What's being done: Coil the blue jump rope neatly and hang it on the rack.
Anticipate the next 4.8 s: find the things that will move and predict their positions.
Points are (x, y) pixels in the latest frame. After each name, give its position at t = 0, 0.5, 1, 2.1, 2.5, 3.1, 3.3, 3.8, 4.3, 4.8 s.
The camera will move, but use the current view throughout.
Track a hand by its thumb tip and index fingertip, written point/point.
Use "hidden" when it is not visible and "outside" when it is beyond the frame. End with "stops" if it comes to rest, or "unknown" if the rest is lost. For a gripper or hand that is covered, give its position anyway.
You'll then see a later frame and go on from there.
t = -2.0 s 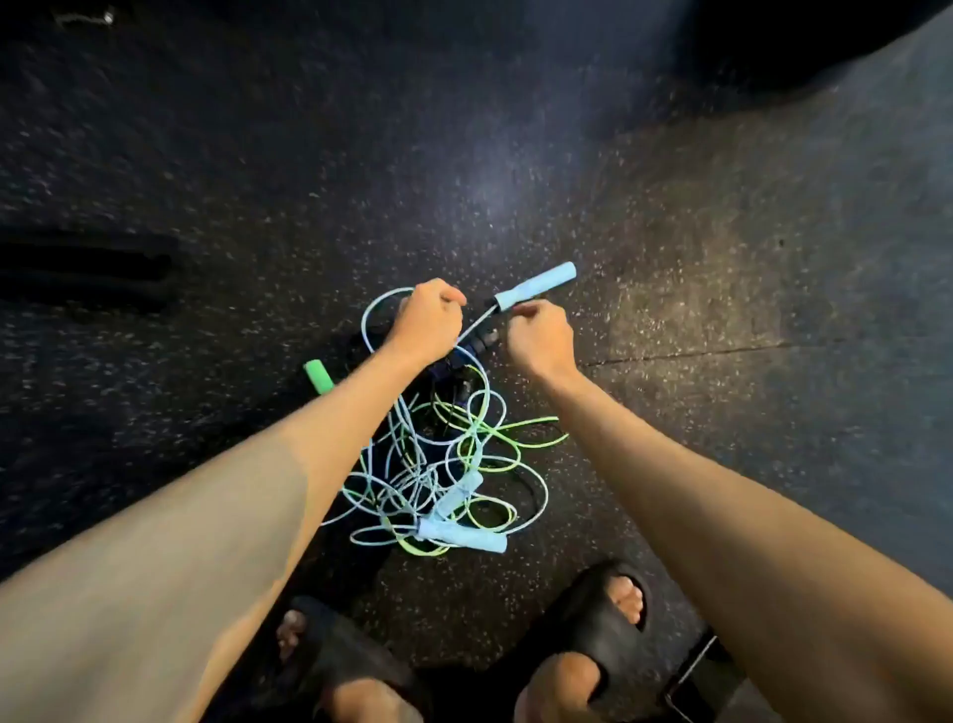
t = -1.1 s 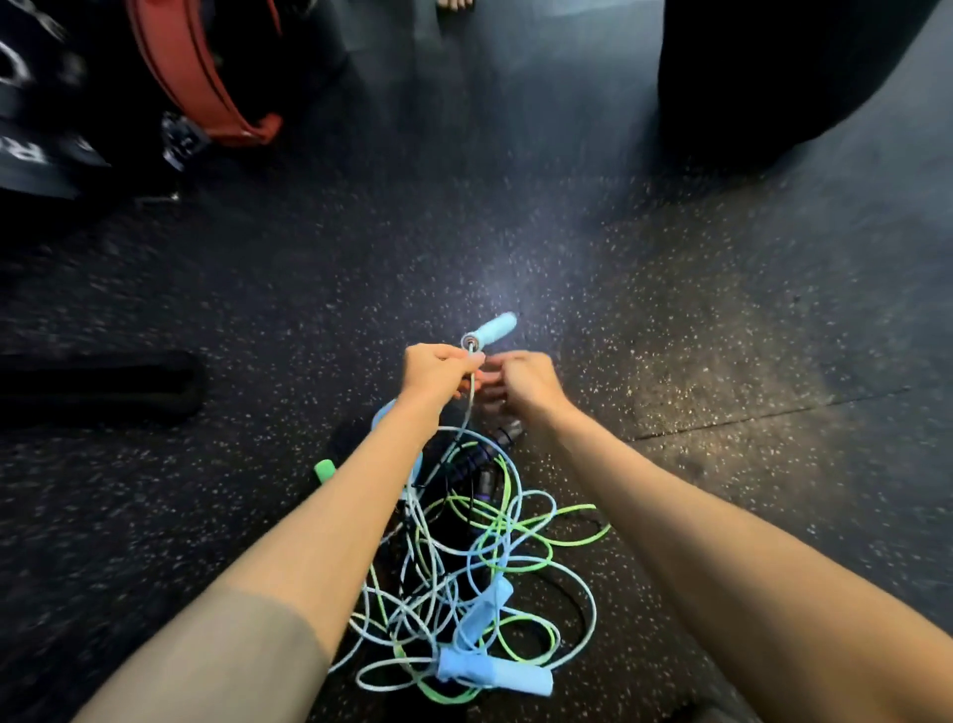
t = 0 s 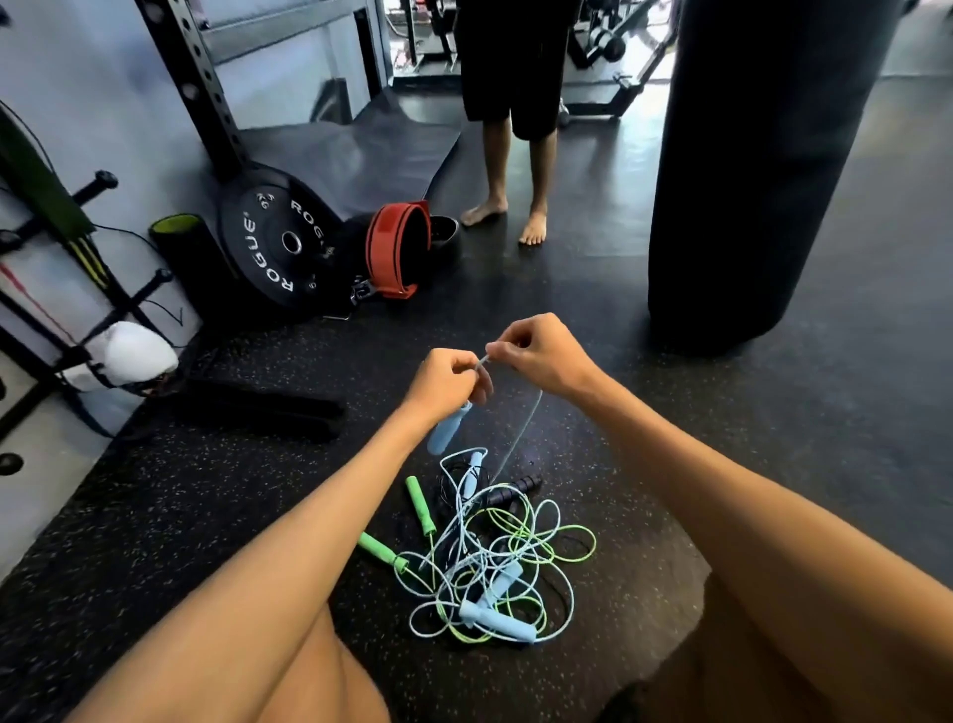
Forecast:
light blue jump rope: (479, 367) (479, 381) (477, 386) (393, 353) (382, 352) (459, 379) (456, 372) (417, 353) (391, 347) (419, 361)
left hand: (459, 382)/(487, 391) (470, 385)/(489, 388) (472, 322)/(490, 336) (361, 293)/(384, 297) (365, 298)/(387, 308) (465, 341)/(493, 359) (449, 318)/(472, 328) (387, 301)/(413, 301) (370, 296)/(393, 301) (427, 316)/(447, 336)
right hand: (489, 343)/(494, 359) (506, 346)/(510, 362) (495, 417)/(495, 424) (472, 405)/(480, 417) (465, 355)/(462, 375) (522, 317)/(510, 339) (505, 331)/(503, 363) (491, 432)/(497, 432) (472, 396)/(475, 410) (470, 323)/(461, 349)

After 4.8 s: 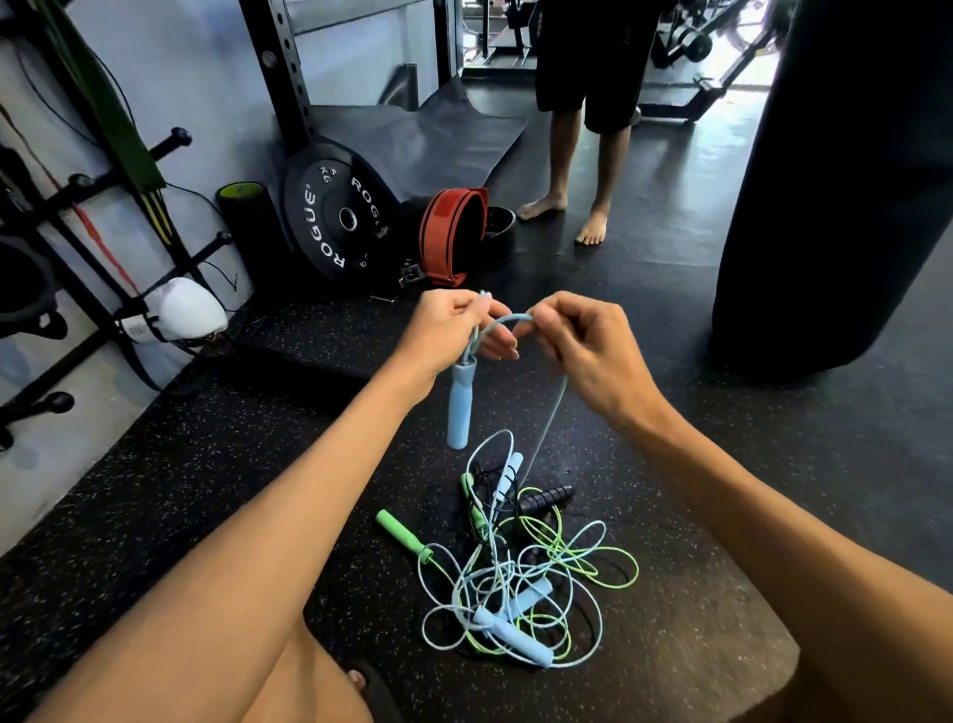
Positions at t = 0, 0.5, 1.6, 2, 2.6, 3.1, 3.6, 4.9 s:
light blue jump rope: (475, 344) (516, 367) (452, 341) (498, 358) (506, 364) (458, 342) (478, 326) (429, 317)
left hand: (488, 297)/(507, 322) (533, 311)/(540, 348) (455, 273)/(475, 295) (517, 323)/(515, 374) (521, 309)/(506, 342) (454, 292)/(461, 320) (467, 267)/(476, 297) (415, 250)/(440, 275)
right hand: (538, 308)/(524, 336) (567, 297)/(559, 333) (501, 388)/(495, 406) (544, 324)/(527, 342) (531, 417)/(521, 414) (557, 318)/(545, 322) (578, 337)/(587, 358) (509, 367)/(512, 394)

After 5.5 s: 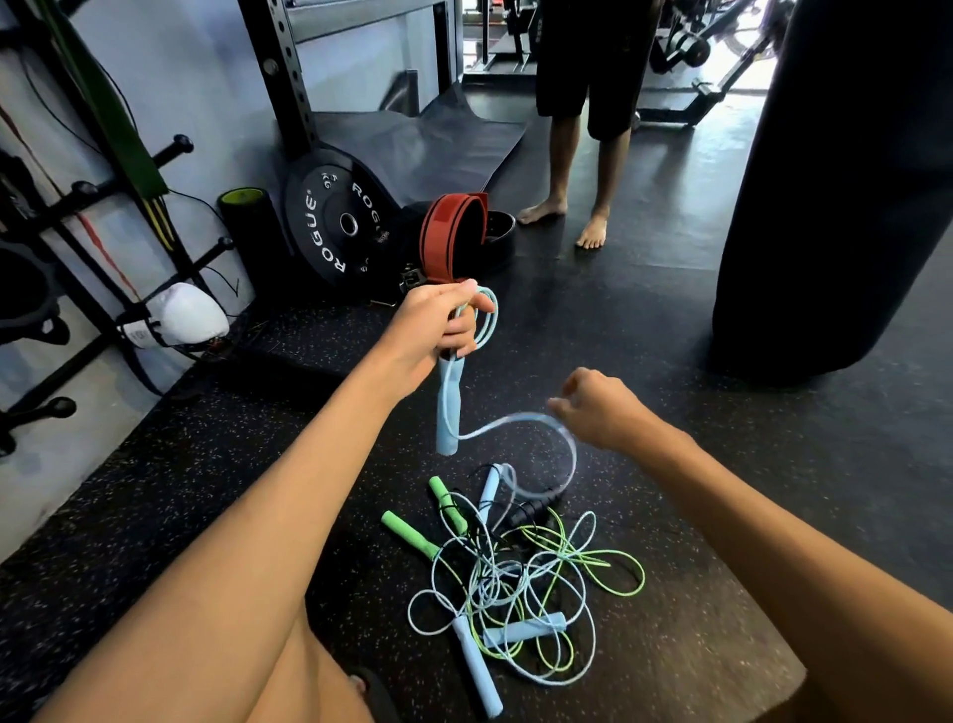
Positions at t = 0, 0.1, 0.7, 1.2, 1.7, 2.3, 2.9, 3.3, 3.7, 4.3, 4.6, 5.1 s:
light blue jump rope: (463, 346) (478, 346) (483, 330) (488, 341) (487, 341) (454, 375) (508, 365) (508, 334) (454, 327) (491, 340) (508, 363) (515, 367)
left hand: (474, 287)/(489, 314) (486, 294)/(497, 318) (472, 279)/(496, 292) (484, 282)/(505, 292) (485, 284)/(503, 290) (461, 302)/(459, 323) (516, 319)/(532, 364) (489, 281)/(510, 298) (417, 279)/(444, 275) (489, 300)/(503, 331) (526, 310)/(525, 363) (522, 297)/(502, 334)
right hand: (545, 397)/(566, 400) (544, 394)/(564, 391) (502, 389)/(510, 393) (475, 400)/(474, 400) (465, 412)/(467, 411) (530, 433)/(539, 438) (584, 308)/(576, 336) (545, 340)/(546, 382) (542, 426)/(554, 434) (527, 335)/(520, 360) (568, 300)/(553, 322) (533, 405)/(527, 402)

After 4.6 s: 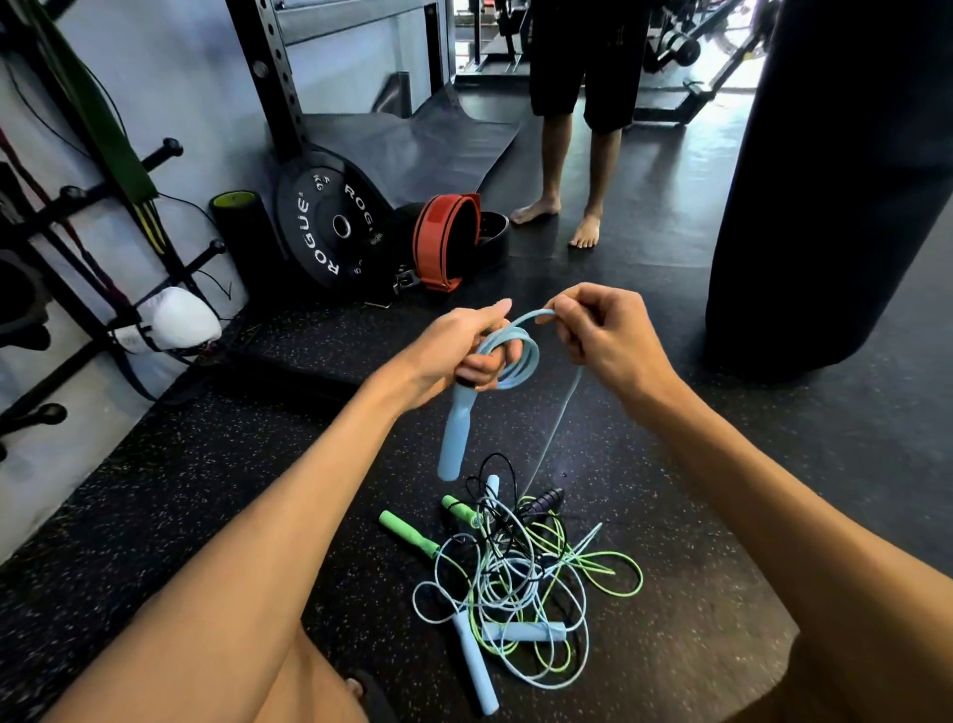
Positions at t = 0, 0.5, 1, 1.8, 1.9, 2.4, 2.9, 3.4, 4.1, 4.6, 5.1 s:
light blue jump rope: (499, 362) (506, 367) (464, 349) (514, 392) (509, 373) (468, 325) (472, 367) (486, 370) (494, 371) (518, 365) (460, 332)
left hand: (516, 310)/(515, 362) (511, 297)/(492, 334) (465, 293)/(466, 327) (521, 342)/(520, 370) (510, 327)/(511, 355) (449, 276)/(453, 300) (482, 325)/(474, 349) (492, 321)/(483, 343) (509, 325)/(501, 354) (518, 306)/(532, 339) (429, 279)/(457, 284)
right hand: (557, 299)/(542, 321) (525, 405)/(519, 402) (564, 315)/(550, 312) (595, 300)/(570, 306) (580, 331)/(559, 340) (530, 368)/(525, 380) (615, 283)/(606, 296) (587, 374)/(597, 376) (555, 327)/(549, 356) (548, 326)/(542, 364) (512, 432)/(520, 440)

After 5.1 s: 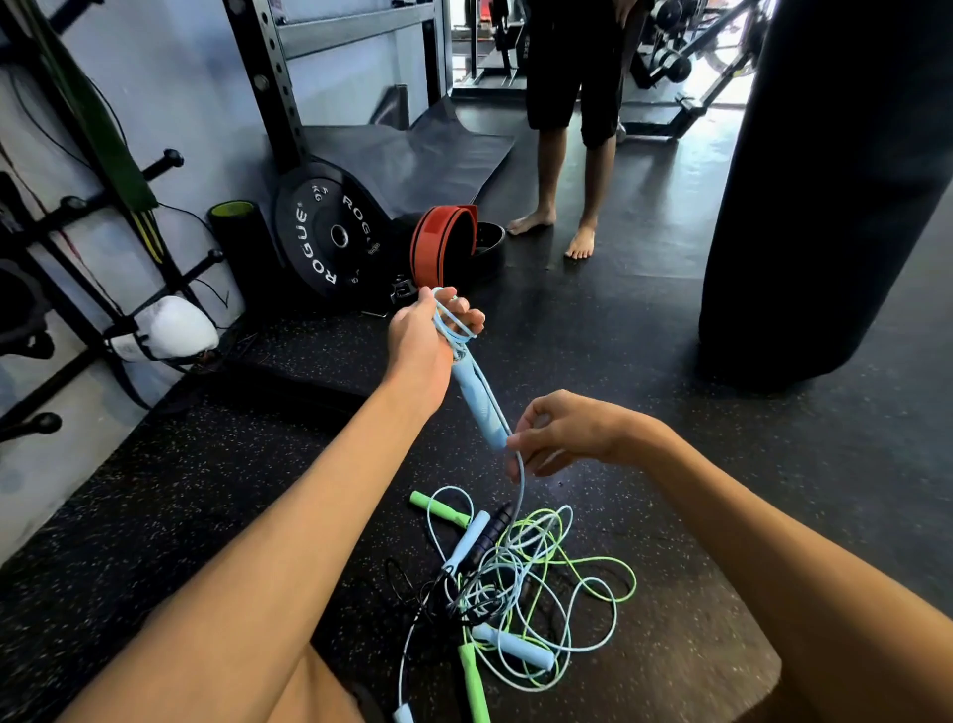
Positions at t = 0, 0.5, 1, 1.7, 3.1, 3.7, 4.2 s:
light blue jump rope: (459, 343) (460, 372) (494, 399) (480, 365) (429, 357) (513, 384) (487, 344)
left hand: (428, 291)/(455, 296) (447, 287)/(461, 310) (518, 347)/(518, 398) (477, 364)/(468, 381) (436, 289)/(451, 315) (526, 333)/(523, 380) (471, 284)/(451, 320)
right hand: (509, 442)/(517, 450) (513, 424)/(516, 433) (538, 353)/(531, 373) (608, 356)/(610, 355) (514, 398)/(519, 403) (547, 334)/(555, 344) (528, 457)/(511, 440)

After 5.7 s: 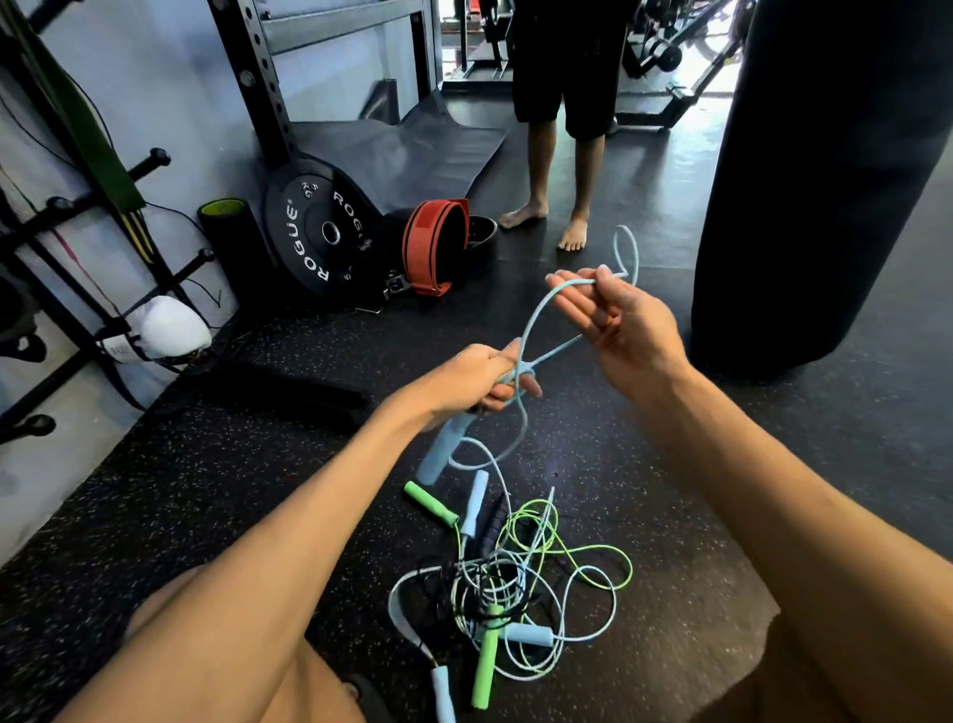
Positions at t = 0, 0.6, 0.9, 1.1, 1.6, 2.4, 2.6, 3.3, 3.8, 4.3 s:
light blue jump rope: (514, 380) (476, 362) (481, 358) (489, 362) (462, 320) (443, 353) (477, 369) (491, 336) (434, 349) (511, 380)
left hand: (522, 342)/(532, 397) (477, 313)/(472, 339) (475, 310)/(464, 330) (489, 317)/(475, 338) (435, 282)/(458, 281) (458, 311)/(470, 320) (498, 339)/(508, 358) (469, 293)/(500, 304) (427, 286)/(445, 299) (524, 332)/(524, 389)
right hand: (597, 274)/(580, 281) (603, 372)/(598, 394) (579, 360)/(568, 337) (524, 360)/(517, 357) (529, 413)/(531, 422) (508, 356)/(502, 368) (526, 333)/(523, 343) (533, 357)/(539, 364) (504, 393)/(517, 404) (542, 321)/(545, 348)

